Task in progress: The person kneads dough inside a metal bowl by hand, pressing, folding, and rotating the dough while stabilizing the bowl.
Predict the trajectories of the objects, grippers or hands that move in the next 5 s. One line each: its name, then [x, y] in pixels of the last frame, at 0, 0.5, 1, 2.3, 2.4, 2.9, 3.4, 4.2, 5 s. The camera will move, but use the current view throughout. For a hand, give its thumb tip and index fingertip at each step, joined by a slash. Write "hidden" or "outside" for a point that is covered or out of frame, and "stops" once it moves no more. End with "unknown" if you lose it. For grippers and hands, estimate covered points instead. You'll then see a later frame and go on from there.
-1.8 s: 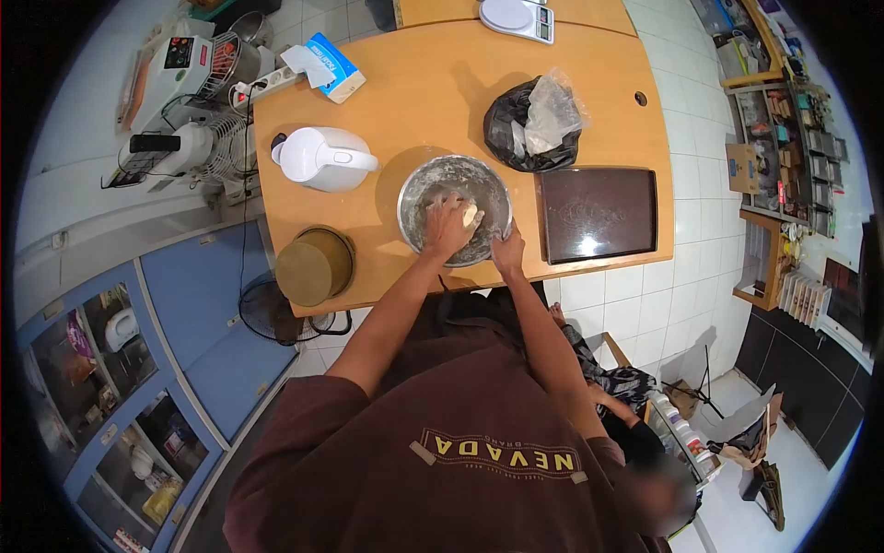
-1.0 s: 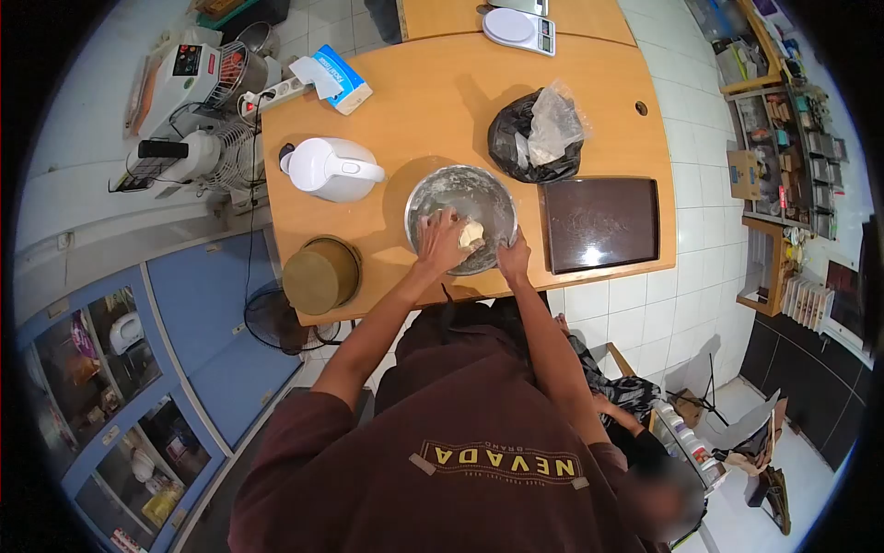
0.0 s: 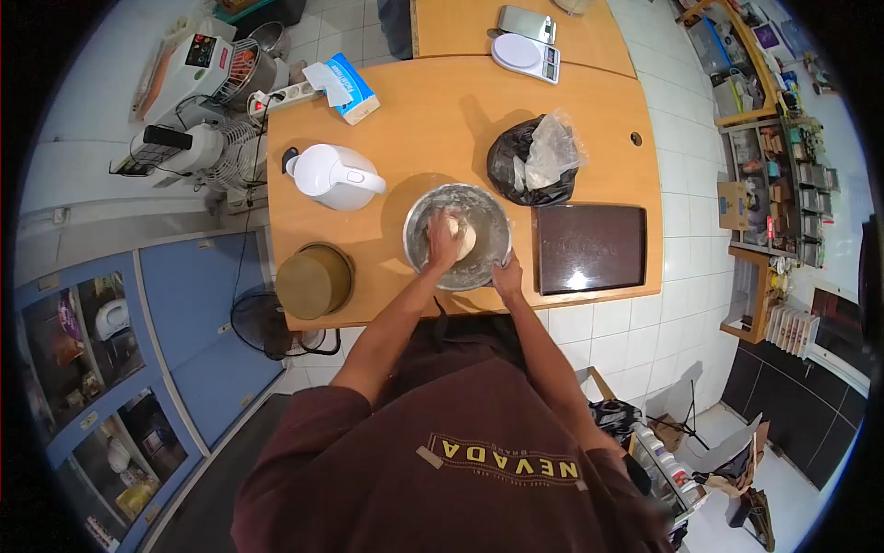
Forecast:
left hand: [462, 226]/[456, 206] [475, 253]/[463, 226] [473, 238]/[465, 214] [469, 230]/[461, 212] [470, 232]/[459, 211] [479, 246]/[467, 230] [472, 236]/[465, 223] [462, 235]/[448, 216] [467, 228]/[456, 209]

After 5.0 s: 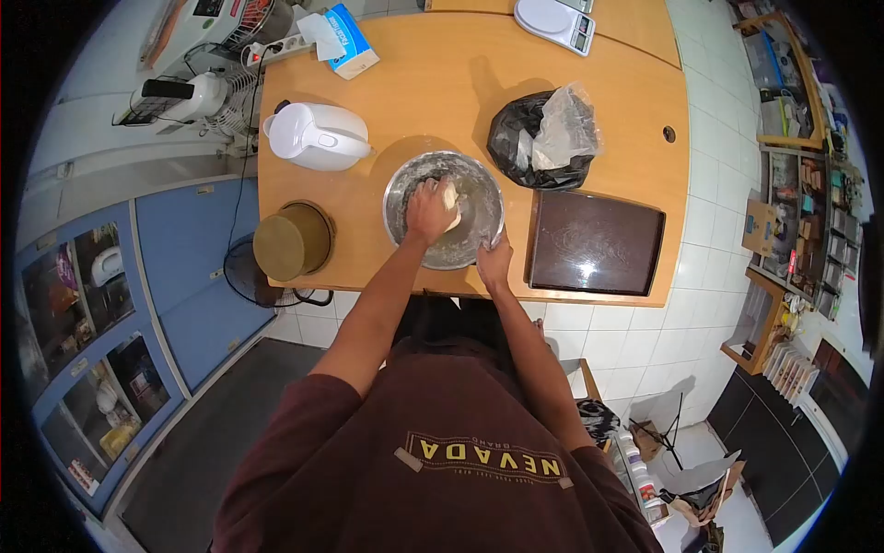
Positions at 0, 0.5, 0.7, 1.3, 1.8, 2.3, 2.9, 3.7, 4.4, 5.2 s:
pale dough ball: [446, 203] [448, 212] [451, 222] [452, 222] [454, 219] [460, 226] [459, 225] [457, 207] [456, 230] [455, 212]
left hand: [456, 203]/[447, 180] [454, 202]/[433, 182] [459, 236]/[444, 199] [460, 224]/[446, 198] [457, 208]/[445, 191] [478, 219]/[452, 206] [462, 207]/[451, 189] [465, 197]/[453, 185] [467, 236]/[456, 208] [463, 204]/[459, 187]
right hand: [482, 242]/[493, 220] [488, 235]/[496, 214] [489, 234]/[497, 215] [489, 234]/[498, 211] [490, 233]/[498, 211] [491, 238]/[498, 216] [493, 232]/[498, 208] stops

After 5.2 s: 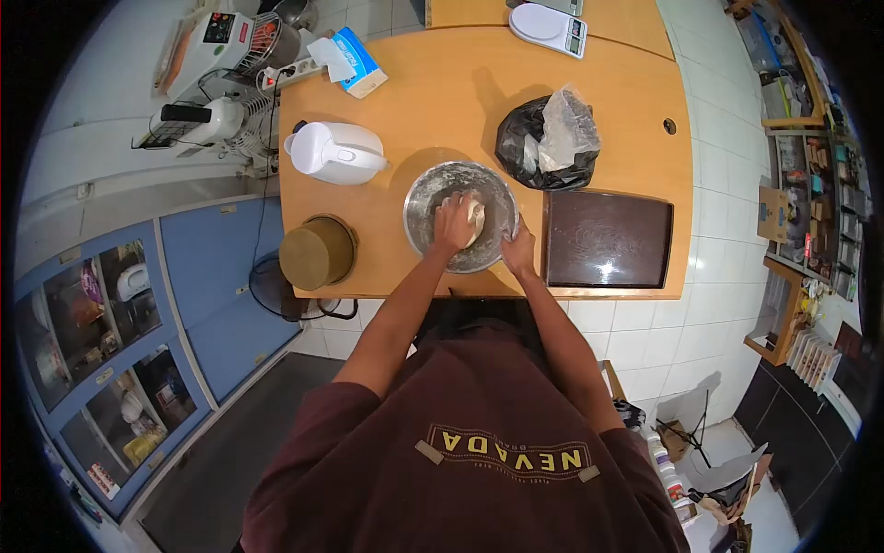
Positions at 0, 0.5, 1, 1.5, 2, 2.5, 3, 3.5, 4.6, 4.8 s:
left hand: [476, 209]/[472, 194] [479, 233]/[455, 196] [468, 223]/[464, 193] [476, 230]/[457, 201] [481, 237]/[479, 207] [466, 210]/[453, 189] [477, 251]/[469, 216] [479, 219]/[467, 198] [473, 203]/[461, 191] [470, 201]/[458, 194]

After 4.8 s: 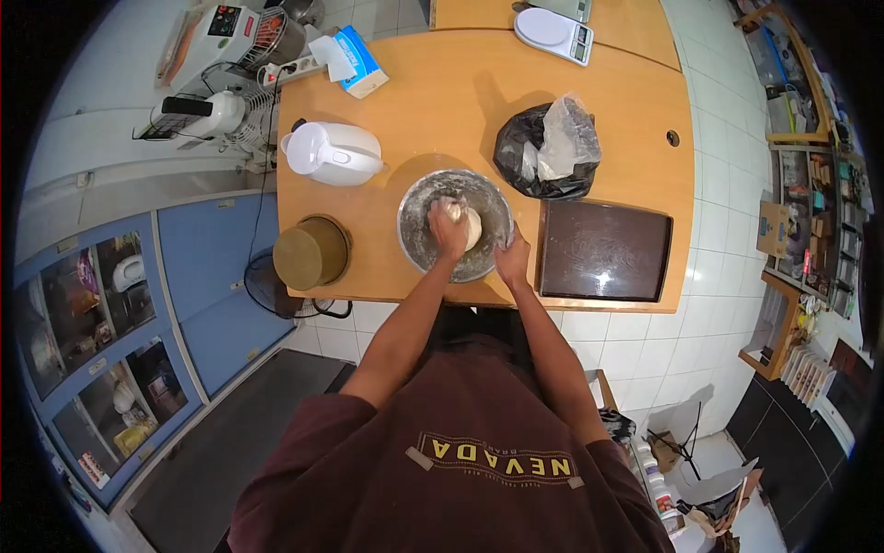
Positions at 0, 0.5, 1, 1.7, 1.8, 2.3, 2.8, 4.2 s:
pale dough ball: [464, 224] [467, 235] [466, 224] [449, 239] [448, 241] [457, 230] [466, 224] [467, 242]
left hand: [466, 208]/[455, 200] [488, 241]/[476, 215] [468, 213]/[459, 195] [448, 267]/[442, 225] [447, 262]/[440, 220] [465, 238]/[468, 212] [468, 213]/[454, 198] [474, 257]/[470, 220]
right hand: [499, 242]/[506, 218] [498, 240]/[504, 218] [499, 242]/[505, 218] [497, 243]/[501, 227] [497, 243]/[501, 227] [488, 262]/[491, 250] [486, 259]/[482, 252] [489, 265]/[486, 259]

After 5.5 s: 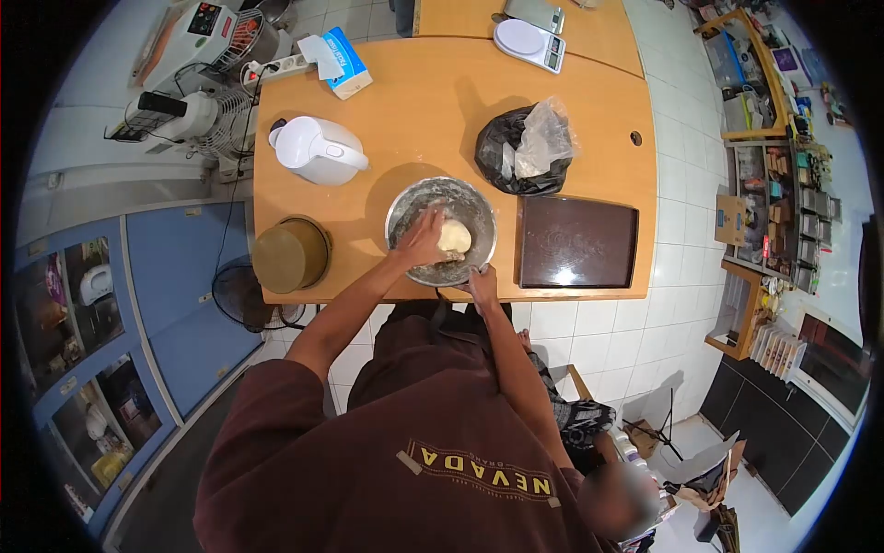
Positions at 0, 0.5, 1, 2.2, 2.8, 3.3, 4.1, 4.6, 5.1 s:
pale dough ball: [453, 236] [461, 230] [449, 228] [438, 236] [444, 232] [452, 237] [456, 218] [454, 232] [453, 224]
metal mixing bowl: [441, 231] [440, 231] [441, 226] [443, 231] [444, 228] [451, 221] [452, 217] [443, 222] [452, 213]
left hand: [461, 252]/[453, 209] [457, 233]/[456, 207] [456, 246]/[445, 207] [446, 237]/[424, 203] [451, 220]/[436, 195] [462, 252]/[453, 214] [462, 213]/[442, 193] [459, 241]/[451, 208] [459, 227]/[455, 206]
right hand: [469, 265]/[467, 256] [471, 262]/[473, 258] [468, 261]/[466, 252] [474, 262]/[474, 252] [473, 263]/[474, 254] [474, 256]/[474, 249] [479, 254]/[481, 244] stops

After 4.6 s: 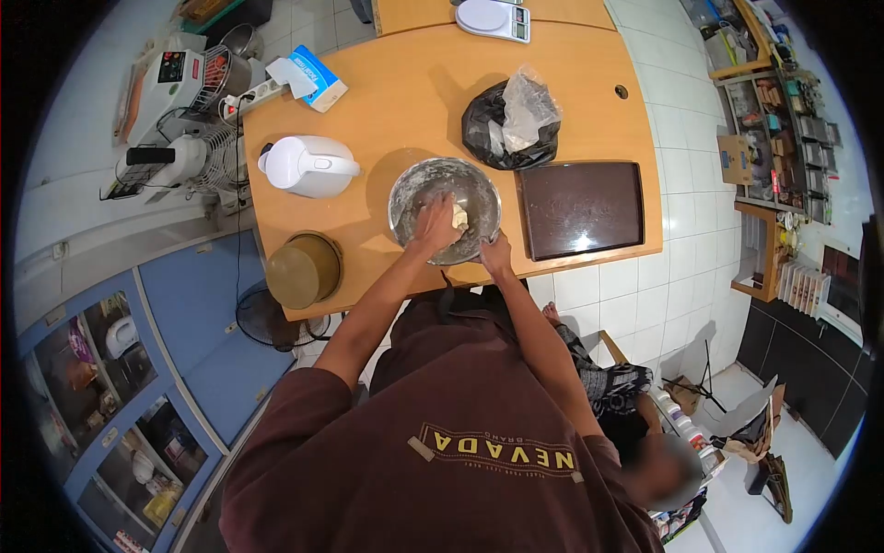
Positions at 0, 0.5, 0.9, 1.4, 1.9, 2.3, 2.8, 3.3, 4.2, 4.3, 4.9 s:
left hand: [463, 226]/[449, 195] [460, 213]/[451, 192] [471, 198]/[454, 182] [462, 202]/[453, 187] [454, 237]/[472, 209] [466, 220]/[471, 201] [463, 230]/[451, 198] [464, 209]/[461, 186] [469, 212]/[447, 185] [463, 212]/[449, 186] [472, 223]/[450, 197]

